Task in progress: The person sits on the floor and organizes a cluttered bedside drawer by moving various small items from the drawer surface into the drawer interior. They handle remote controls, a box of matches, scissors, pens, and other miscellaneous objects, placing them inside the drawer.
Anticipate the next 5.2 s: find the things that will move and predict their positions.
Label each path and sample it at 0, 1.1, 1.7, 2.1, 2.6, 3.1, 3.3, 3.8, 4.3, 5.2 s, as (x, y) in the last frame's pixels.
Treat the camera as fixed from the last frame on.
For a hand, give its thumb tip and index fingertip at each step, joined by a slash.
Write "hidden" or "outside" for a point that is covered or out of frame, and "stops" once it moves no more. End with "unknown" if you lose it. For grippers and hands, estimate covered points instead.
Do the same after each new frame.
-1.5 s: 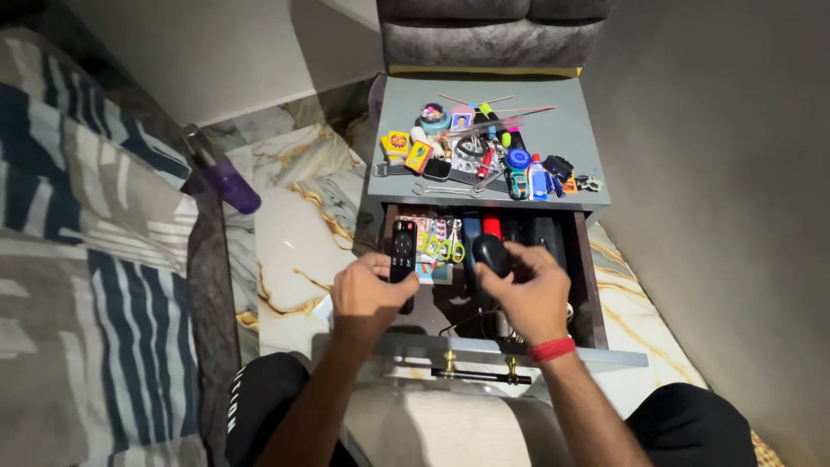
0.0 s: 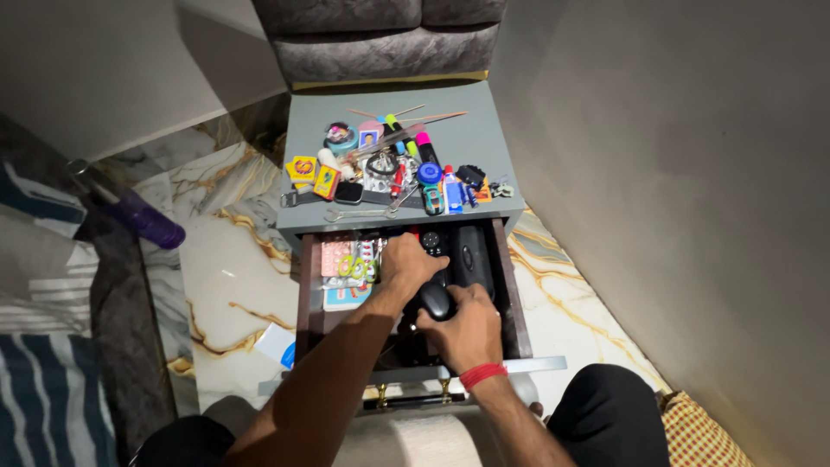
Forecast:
small black oval case: (434, 300) (421, 254) (415, 238) stops
yellow matchbox: (326, 182) (326, 182) (326, 182) (326, 182) (326, 182) (325, 180) (335, 211) (346, 363) hidden hidden
stacked yellow matchboxes: (302, 170) (302, 170) (302, 170) (302, 170) (302, 170) (308, 169) (286, 161) (322, 316) (322, 335) (322, 368)
left hand: (448, 261)/(417, 256) (392, 278)/(386, 270) (388, 284)/(383, 280) (374, 280)/(374, 275) (296, 195)/(269, 156) (302, 181)/(299, 161) (282, 182)/(275, 154) (317, 338)/(322, 310) (336, 348)/(339, 347) (312, 313)/(318, 309)
right hand: (421, 312)/(450, 286) (404, 267)/(437, 257) (391, 245)/(432, 237) (388, 249)/(433, 240) (325, 196)/(333, 160) (318, 192)/(326, 165) (335, 231)/(333, 194) (343, 367)/(351, 342) (365, 346)/(361, 337) (361, 363)/(327, 342)

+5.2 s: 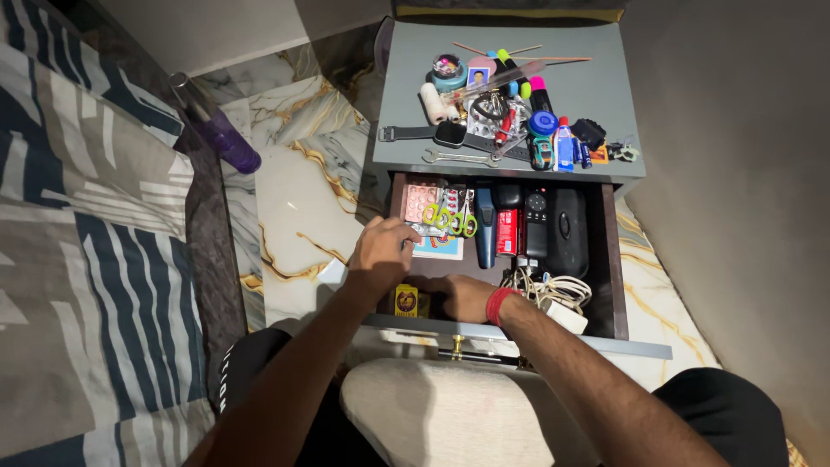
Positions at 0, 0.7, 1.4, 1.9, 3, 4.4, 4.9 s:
smartwatch with gray strap: (450, 132) (450, 132) (450, 132) (452, 133) (465, 61) (461, 203) (443, 229)
left hand: (409, 244)/(415, 242) (406, 242)/(413, 238) (397, 158)/(402, 163) (422, 141)/(417, 122) (432, 51)/(426, 27) (461, 204)/(460, 200) (441, 228)/(435, 218)
right hand: (446, 303)/(412, 277) (429, 289)/(414, 279) (477, 173)/(475, 165) (480, 149)/(486, 135) (480, 95)/(489, 76) (485, 229)/(474, 229) (465, 243)/(458, 241)

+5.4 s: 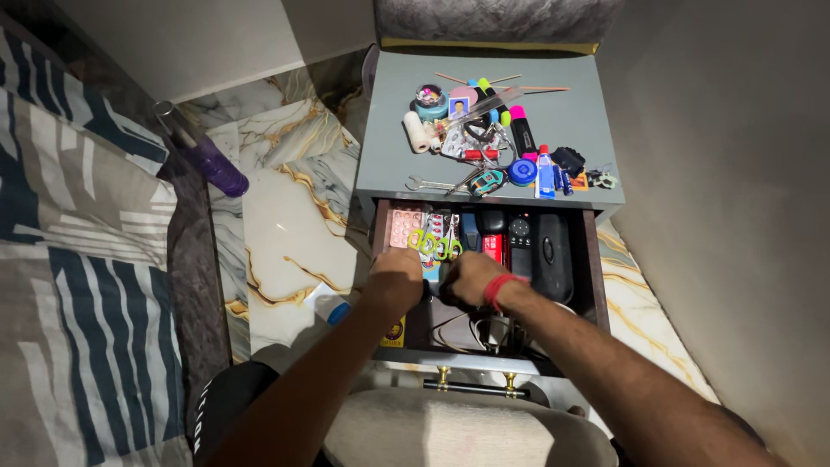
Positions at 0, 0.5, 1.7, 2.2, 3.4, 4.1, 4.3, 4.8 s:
small steel wrench: (434, 182) (434, 182) hidden (395, 165) (429, 267) (430, 306) (435, 305) (445, 303)
small steel wrench: (438, 189) (438, 189) (438, 189) (438, 189) (436, 268) (435, 308) (439, 306) (447, 305)
teal toy car: (486, 182) (486, 182) (469, 169) (439, 162) (448, 166) stops
left hand: (410, 274)/(411, 269) (411, 263)/(412, 263) (425, 158)/(422, 157) (390, 181)/(391, 183) (434, 273)/(430, 277) (428, 310)/(399, 284) (420, 313)/(419, 301) (427, 296)/(429, 294)
right hand: (454, 289)/(454, 282) (431, 302)/(445, 298) (477, 190)/(485, 171) (441, 175)/(451, 157) (439, 271)/(427, 277) (449, 303)/(434, 308) (460, 303)/(446, 310) (461, 312)/(454, 306)

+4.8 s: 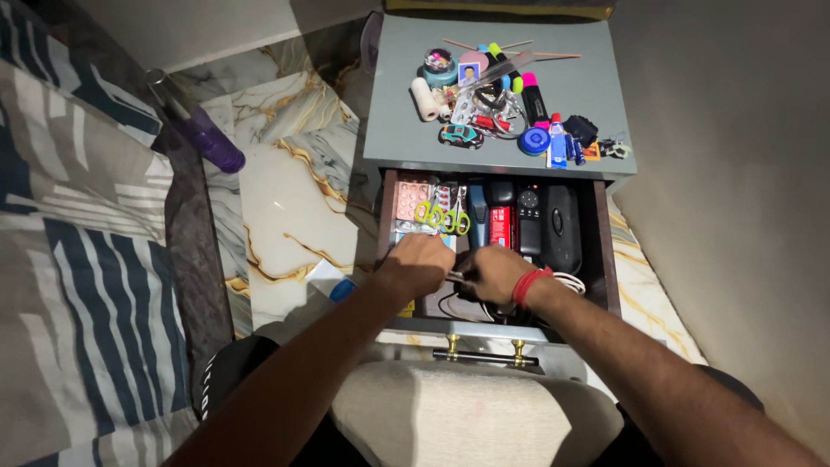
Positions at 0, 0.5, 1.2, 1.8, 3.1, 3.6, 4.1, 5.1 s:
small steel wrench: (455, 276) (450, 306) (447, 315) (442, 309) stops
small steel wrench: (456, 279) (452, 308) (450, 317) stops
blue and white glue tube with red cap: (556, 143) (556, 143) (556, 143) (556, 143) (558, 124) (440, 261) (440, 302) (435, 293)
black plastic clip mount: (580, 128) (580, 128) (580, 128) (578, 124) (598, 104) (477, 250) (469, 289) (470, 288)
left hand: (436, 271)/(437, 269) (435, 312)/(428, 298) (434, 301)/(430, 297) (481, 166)/(477, 158) (557, 121)/(556, 97) (436, 262)/(422, 244) (428, 300)/(419, 282) (538, 173)/(527, 158)
right hand: (470, 286)/(463, 281) (472, 303)/(458, 298) (477, 301)/(465, 301) (597, 132)/(599, 120) (603, 113)/(618, 105) (489, 262)/(494, 242) (477, 309)/(481, 292) (607, 171)/(605, 142)

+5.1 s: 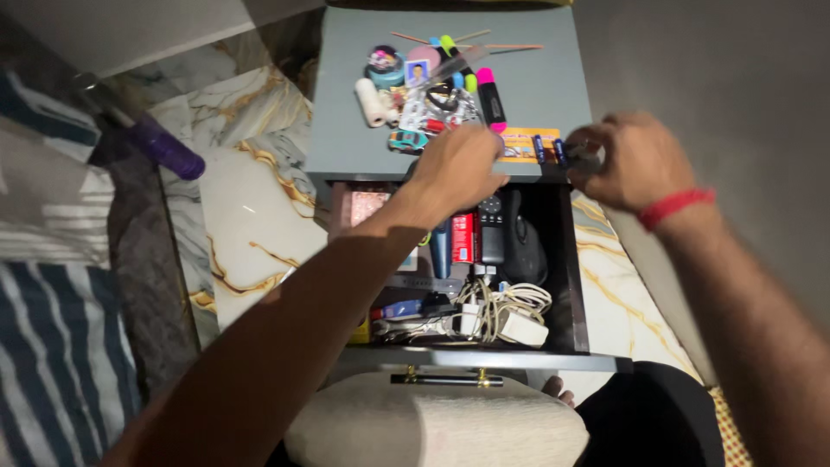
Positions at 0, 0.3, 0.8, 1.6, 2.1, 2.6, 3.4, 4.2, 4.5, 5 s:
teal toy car: (409, 140) (409, 140) (409, 140) (409, 140) (409, 140) (409, 140) (416, 140) (374, 244) (379, 248) (381, 254)
blue batteries: (549, 150) (549, 150) (552, 151) (520, 159) (397, 266) (398, 263) (399, 258) hidden hidden hidden
small black and silver metal piece: (584, 157) hidden hidden (534, 160) hidden hidden hidden hidden hidden hidden
round blue container: (489, 143) (489, 143) (489, 143) (489, 143) (489, 143) (489, 143) (485, 145) (410, 251) (406, 253) (403, 253)
left hand: (499, 180)/(488, 163) (532, 161)/(522, 127) (543, 167)/(533, 139) (509, 178)/(498, 157) (394, 277)/(387, 259) (400, 274)/(396, 257) (408, 157)/(401, 123) (372, 259)/(364, 234) (360, 237)/(354, 237) (359, 236)/(355, 236)
right hand: (572, 175)/(571, 143) (556, 176)/(553, 126) (563, 172)/(553, 138) (535, 182)/(530, 141) (411, 265)/(412, 247) (408, 271)/(406, 258) (476, 160)/(500, 130) (408, 268)/(413, 234) (400, 269)/(408, 239) (403, 267)/(406, 238)

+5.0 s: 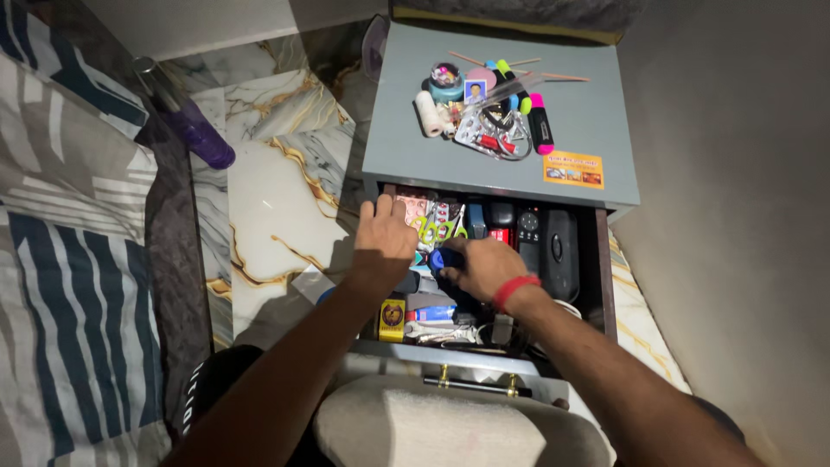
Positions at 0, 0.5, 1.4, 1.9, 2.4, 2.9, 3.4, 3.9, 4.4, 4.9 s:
large white bandage roll: (428, 113) (424, 104) (420, 115) (414, 145) (441, 225) (442, 218) stops
small white bandage roll: (446, 119) (446, 119) (449, 130) (479, 164) (466, 211) (455, 217) stops
round light blue tin: (446, 88) (446, 88) (446, 88) (446, 88) (446, 88) (446, 88) (446, 88) (448, 88) (485, 202) (583, 318)
small clear jar of colorful beads: (445, 75) (445, 75) (445, 75) (445, 75) (445, 75) (445, 75) (445, 75) (455, 133) (468, 201) (550, 313)
clear plastic ruler: (498, 93) (498, 93) (498, 93) (498, 93) (498, 93) (498, 93) (491, 95) (477, 109) (501, 87) (501, 87)
left hand: (403, 239)/(398, 239) (432, 111)/(413, 114) (419, 142)/(410, 102) (421, 177)/(408, 129) (435, 243)/(436, 212) (439, 224)/(441, 203) (433, 107)/(423, 56) (432, 91)/(448, 74) (476, 234)/(481, 183) (559, 346)/(554, 298)
right hand: (443, 274)/(446, 246) (469, 156)/(483, 146) (456, 142)/(470, 134) (496, 181)/(495, 185) (476, 229)/(479, 229) (454, 234)/(464, 238) (497, 107)/(500, 106) (501, 67)/(504, 73) (494, 247)/(490, 178) (580, 349)/(601, 298)

